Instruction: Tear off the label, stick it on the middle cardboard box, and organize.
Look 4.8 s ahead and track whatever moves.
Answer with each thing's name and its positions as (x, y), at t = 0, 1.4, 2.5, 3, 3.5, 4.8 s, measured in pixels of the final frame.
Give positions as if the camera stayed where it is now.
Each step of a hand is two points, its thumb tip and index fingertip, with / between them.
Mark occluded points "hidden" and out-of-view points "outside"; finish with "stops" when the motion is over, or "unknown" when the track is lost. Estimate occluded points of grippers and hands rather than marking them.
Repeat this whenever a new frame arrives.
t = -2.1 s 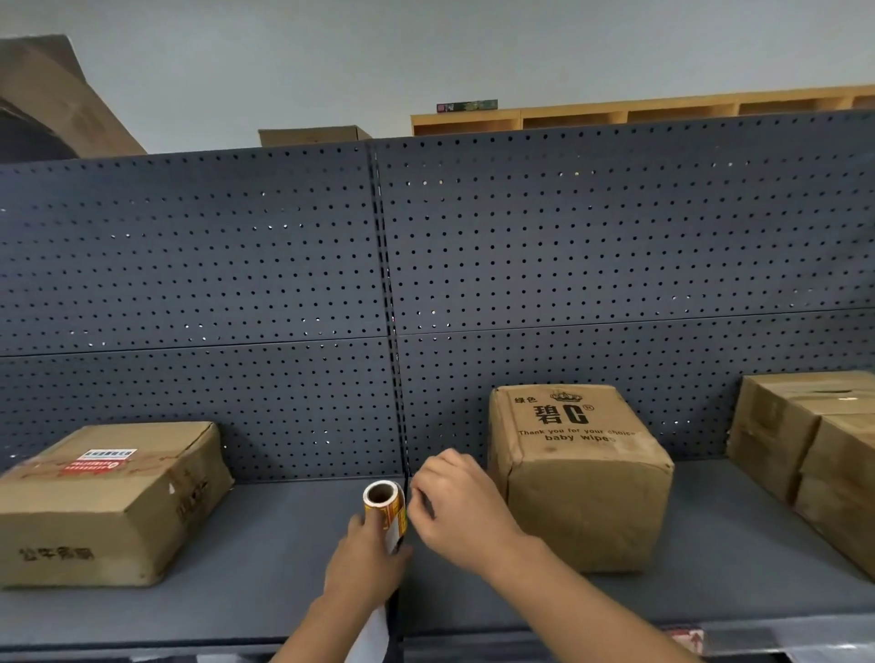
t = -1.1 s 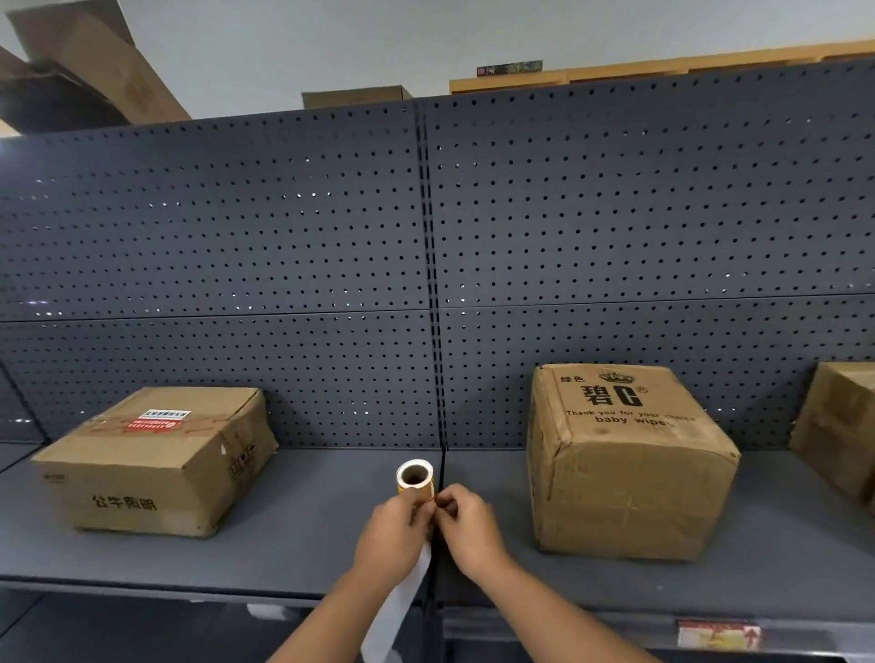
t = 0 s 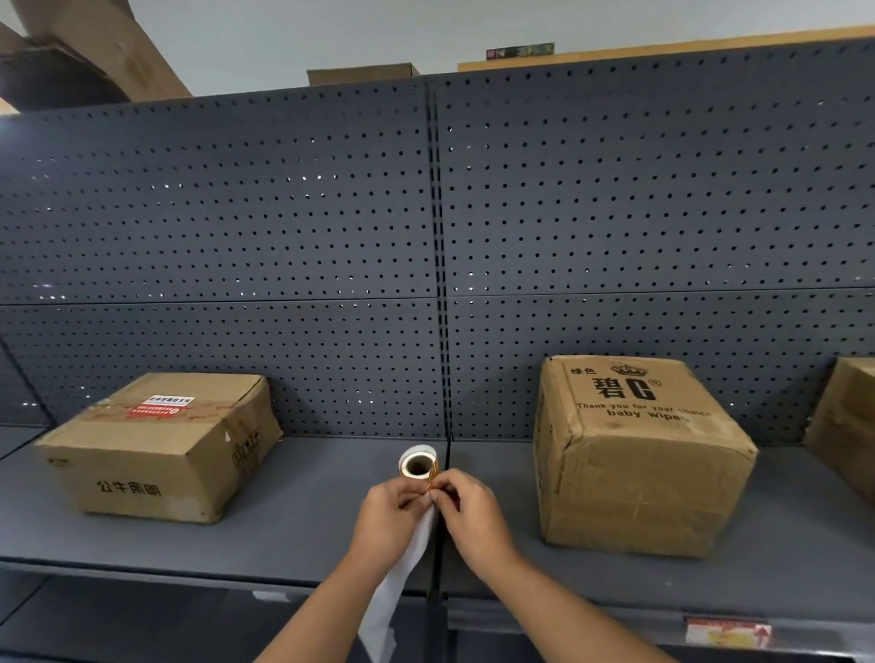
yellow and red fragile label: hidden hidden (442, 487) (461, 478) (481, 459) (686, 394)
left hand: (429, 498)/(434, 494) (420, 488)/(429, 480) (412, 505)/(432, 493) (428, 497)/(418, 491) (478, 458)/(488, 467) (668, 388)/(657, 404)
right hand: (436, 492)/(431, 491) (434, 484)/(429, 490) (461, 485)/(455, 495) (481, 470)/(479, 486) (486, 465)/(494, 474) (706, 394)/(710, 383)

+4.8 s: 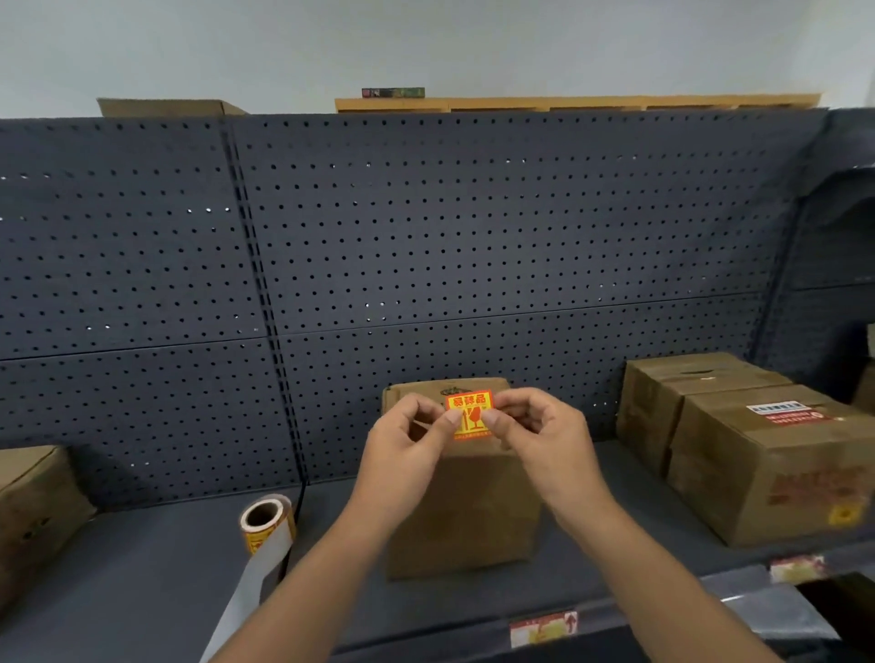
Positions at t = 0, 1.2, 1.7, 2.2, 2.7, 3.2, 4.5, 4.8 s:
yellow and red fragile label: (470, 414) (504, 420) (511, 429) (511, 430) (511, 440) (497, 434) (498, 435) (505, 440)
left hand: (455, 410)/(448, 426) (496, 415)/(485, 418) (507, 426)/(490, 428) (514, 432)/(491, 421) (507, 431)/(495, 420) (488, 403)/(476, 413) (488, 405)/(466, 403) (496, 411)/(484, 411)
right hand: (486, 412)/(490, 401) (510, 418)/(520, 416) (515, 426)/(530, 420) (516, 433)/(528, 425) (527, 433)/(537, 425) (500, 406)/(518, 424) (498, 413)/(503, 426) (509, 411)/(515, 440)

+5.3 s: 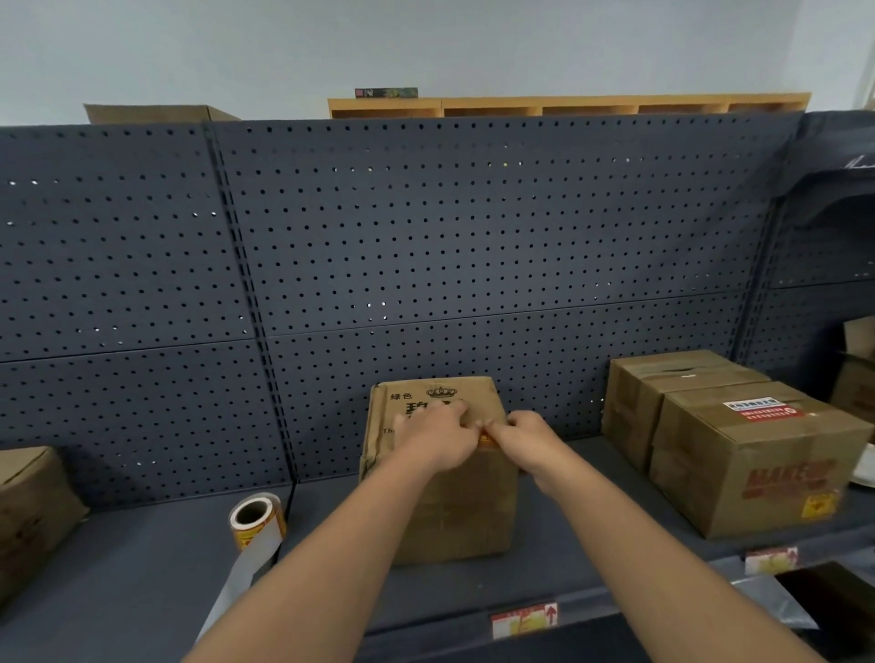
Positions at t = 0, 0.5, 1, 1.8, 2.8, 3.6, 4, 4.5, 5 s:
yellow and red fragile label: (485, 439) (491, 436) (481, 430) (481, 430) (464, 560) (462, 564) (469, 561) (534, 520) (642, 484)
baby wipe cardboard box: (444, 472) (444, 472) (444, 472) (437, 466) (417, 489) (412, 493) (418, 491) (478, 458) (587, 429)
left hand: (481, 417)/(467, 403) (481, 439)/(478, 407) (445, 406)/(450, 391) (400, 406)/(378, 435) (381, 560)/(346, 483) (330, 436)/(325, 424) (348, 440)/(341, 428) (423, 415)/(415, 394) (543, 388)/(529, 371)
right hand: (483, 419)/(486, 435) (491, 429)/(487, 452) (521, 405)/(509, 428) (492, 414)/(473, 427) (475, 547)/(480, 489) (464, 431)/(468, 424) (463, 435)/(466, 435) (528, 402)/(521, 403) (644, 367)/(640, 361)

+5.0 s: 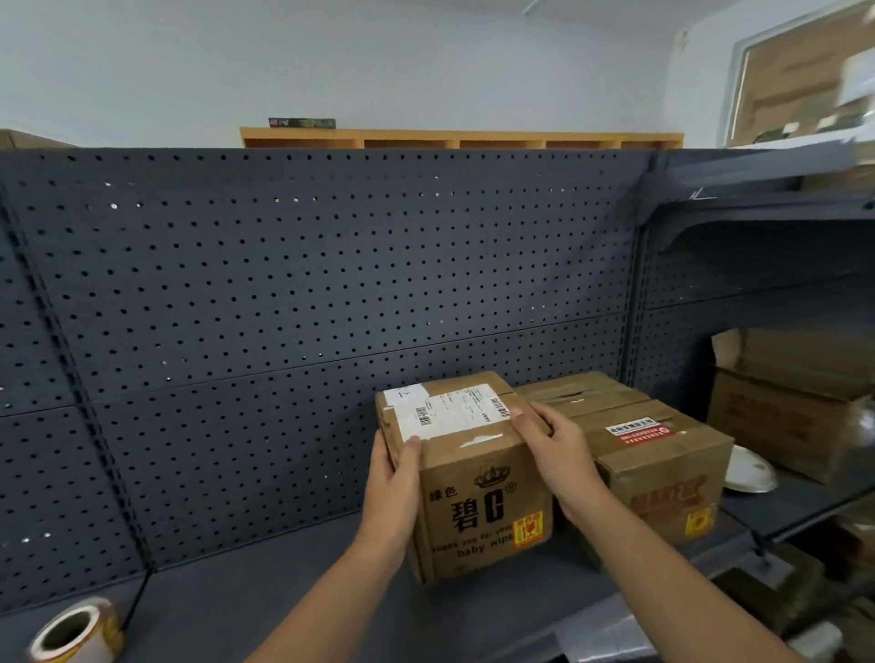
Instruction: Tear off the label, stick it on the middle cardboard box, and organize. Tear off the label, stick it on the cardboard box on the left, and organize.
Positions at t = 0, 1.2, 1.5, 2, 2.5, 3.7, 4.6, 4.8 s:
yellow and red fragile label: (528, 528) (548, 531) stops
baby wipe cardboard box: (468, 474) (492, 482) (500, 471) stops
left hand: (414, 435)/(403, 416) (456, 432)/(436, 414) (447, 453)/(433, 423) (315, 510)/(302, 469) (18, 607)/(19, 567) outside outside outside
right hand: (517, 404)/(518, 395) (527, 418)/(521, 401) (504, 439)/(502, 398) (385, 498)/(385, 459) (179, 559)/(193, 516) outside outside outside

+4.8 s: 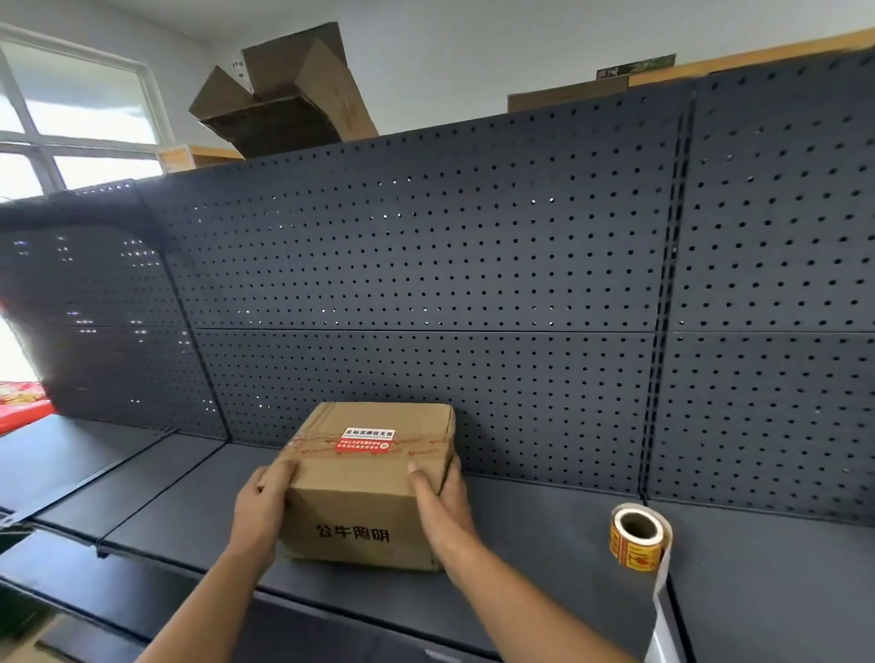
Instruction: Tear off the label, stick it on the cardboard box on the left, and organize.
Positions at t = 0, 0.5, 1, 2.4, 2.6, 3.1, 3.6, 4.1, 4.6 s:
flat cardboard box with red and white seal: (366, 481) (447, 462) (682, 465) outside outside outside outside outside outside
left hand: (295, 461)/(297, 471) (360, 436)/(364, 434) (583, 413)/(589, 406) (851, 537)/(737, 500) outside/(793, 526) outside/(804, 543) outside/(860, 508) (847, 449)/(814, 448) (814, 423)/(776, 427)
right hand: (408, 461)/(449, 449) (518, 427)/(522, 412) (828, 429)/(830, 437) outside outside outside outside outside outside

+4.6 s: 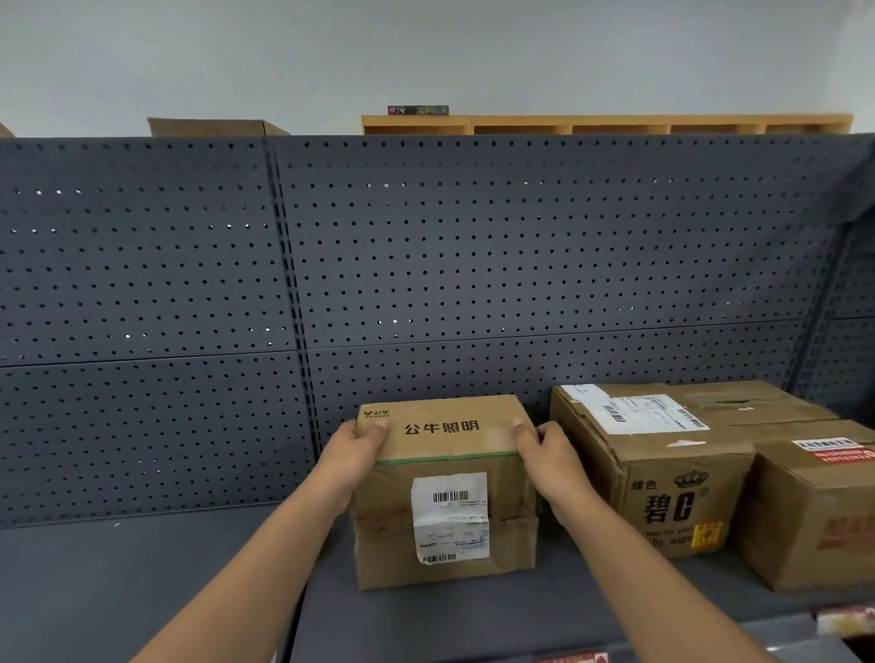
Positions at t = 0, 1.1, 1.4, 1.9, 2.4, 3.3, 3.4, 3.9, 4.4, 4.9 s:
roll of yellow labels: hidden (292, 533) (289, 539) (284, 539) (281, 542) (274, 543) stops
left hand: (383, 416)/(375, 422) (302, 535)/(286, 538) (290, 565)/(291, 548) (292, 553)/(296, 564) (284, 562)/(286, 567) (274, 571)/(292, 561) (272, 565)/(289, 552) (269, 567)/(283, 553) (265, 565)/(274, 556) (270, 566)/(281, 556)
right hand: (519, 418)/(522, 439) (396, 470)/(386, 457) (339, 535)/(325, 520) (311, 551)/(305, 560) (296, 559)/(292, 560) (287, 556)/(287, 575) (285, 552)/(285, 573) (280, 552)/(281, 574) (280, 555)/(274, 579) (284, 552)/(279, 573)

